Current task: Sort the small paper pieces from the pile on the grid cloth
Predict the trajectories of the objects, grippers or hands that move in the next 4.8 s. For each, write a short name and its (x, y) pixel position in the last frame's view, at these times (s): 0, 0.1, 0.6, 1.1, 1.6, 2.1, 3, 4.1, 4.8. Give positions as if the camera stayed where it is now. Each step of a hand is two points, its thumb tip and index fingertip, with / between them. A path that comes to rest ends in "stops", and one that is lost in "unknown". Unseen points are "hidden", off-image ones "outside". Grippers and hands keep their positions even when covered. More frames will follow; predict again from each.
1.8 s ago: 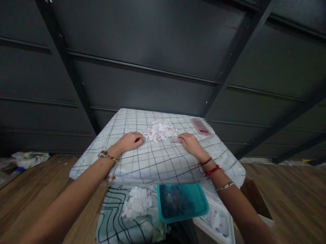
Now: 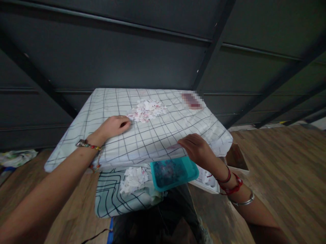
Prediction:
pink transparent protractor: (176, 146) (169, 136) (149, 118) (151, 120) (151, 119) (152, 123) (152, 118) (147, 133) (137, 143)
left hand: (131, 125)/(128, 128) (131, 125)/(128, 128) (128, 122)/(127, 126) (127, 120)/(125, 125) (127, 119)/(125, 124) (126, 119)/(125, 124) (134, 128)/(140, 122) (125, 122)/(126, 125) (124, 121)/(125, 124)
right hand: (181, 145)/(177, 145) (176, 135)/(173, 135) (155, 116)/(150, 117) (157, 117)/(150, 117) (159, 116)/(153, 117) (156, 118)/(152, 120) (157, 115)/(153, 115) (151, 131)/(149, 132) (142, 141)/(140, 142)

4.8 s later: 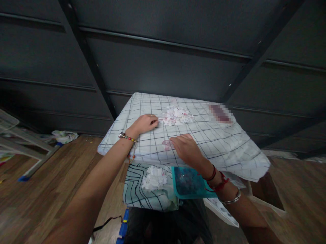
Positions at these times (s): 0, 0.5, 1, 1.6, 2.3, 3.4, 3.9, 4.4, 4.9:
pink transparent protractor: (168, 144) (174, 147) (177, 148) (198, 158) (183, 115) (190, 118) (189, 124) stops
left hand: (158, 122)/(157, 125) (158, 122)/(157, 125) (158, 123)/(157, 125) (159, 123)/(158, 125) (159, 122)/(157, 125) (171, 136)/(171, 135) (175, 151)/(188, 142) (177, 144)/(187, 139) (175, 135)/(181, 133)
right hand: (173, 143)/(170, 144) (179, 141)/(175, 145) (180, 143)/(178, 146) (207, 157)/(201, 159) (188, 114)/(184, 114) (195, 114)/(192, 115) (194, 120)/(191, 122) stops

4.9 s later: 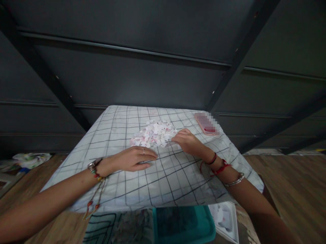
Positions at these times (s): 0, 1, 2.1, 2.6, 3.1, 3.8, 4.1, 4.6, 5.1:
pink transparent protractor: (172, 142) (177, 163) (189, 190) (189, 166) (194, 170) stops
left hand: (150, 166)/(159, 161) (145, 184)/(158, 169) (146, 184)/(158, 170) (151, 184)/(161, 174) outside outside outside outside outside
right hand: (178, 141)/(173, 144) (183, 166)/(180, 166) (203, 204)/(197, 203) (197, 166)/(192, 163) outside outside outside (189, 229)/(188, 229) (193, 225)/(190, 222)

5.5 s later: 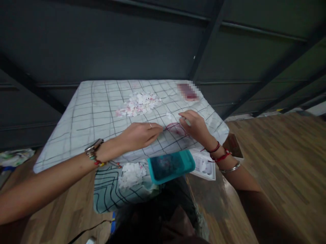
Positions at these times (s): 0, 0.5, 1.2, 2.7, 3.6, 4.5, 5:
pink transparent protractor: (176, 129) (175, 130) (172, 112) (181, 116) (180, 116) (168, 124) (175, 127)
small white paper scrap: (169, 115) (169, 115) (169, 116) (176, 120) (177, 118) (165, 127) (166, 130)
left hand: (157, 136)/(163, 133) (144, 113)/(150, 112) (155, 125)/(160, 125) (155, 122)/(160, 119) (137, 124)/(141, 123) (134, 130)/(141, 125) (134, 130)/(139, 125)
right hand: (181, 123)/(178, 118) (179, 129)/(179, 125) (178, 106)/(177, 110) (188, 113)/(187, 116) (187, 112)/(186, 114) (173, 124)/(173, 126) (179, 126)/(178, 129)

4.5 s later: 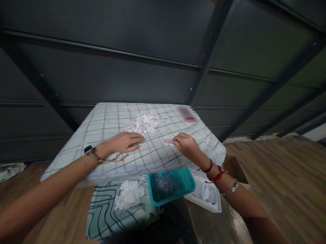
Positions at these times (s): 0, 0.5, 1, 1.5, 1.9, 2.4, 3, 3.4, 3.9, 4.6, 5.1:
pink transparent protractor: (170, 142) (175, 145) (160, 149) (126, 167) (168, 136) (166, 138) (168, 157) (167, 157) (167, 154) (171, 155) (168, 156)
small white paper scrap: (167, 144) (167, 147) (158, 151) (130, 172) hidden hidden hidden hidden hidden hidden hidden
left hand: (139, 146)/(145, 141) (139, 145)/(143, 141) (137, 143)/(142, 140) (130, 140)/(137, 138) (134, 142)/(140, 140) (139, 148)/(146, 142) stops
right hand: (174, 141)/(174, 144) (179, 143)/(179, 146) (164, 148)/(164, 151) (130, 168)/(132, 171) (172, 136)/(171, 137) (171, 137)/(170, 138) (172, 153)/(171, 156) stops

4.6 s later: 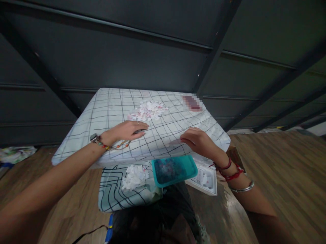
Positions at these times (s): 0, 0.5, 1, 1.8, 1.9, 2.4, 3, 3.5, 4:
pink transparent protractor: (176, 142) (173, 143) (170, 137) (167, 139) (172, 143) (170, 140) (173, 134) (167, 138) (144, 150)
right hand: (181, 140)/(181, 143) (178, 140)/(178, 143) (175, 135)/(175, 138) (173, 138)/(174, 142) (175, 139)/(175, 142) (176, 139)/(175, 141) (179, 135)/(179, 137) (169, 138)/(170, 142) (147, 151)/(147, 153)

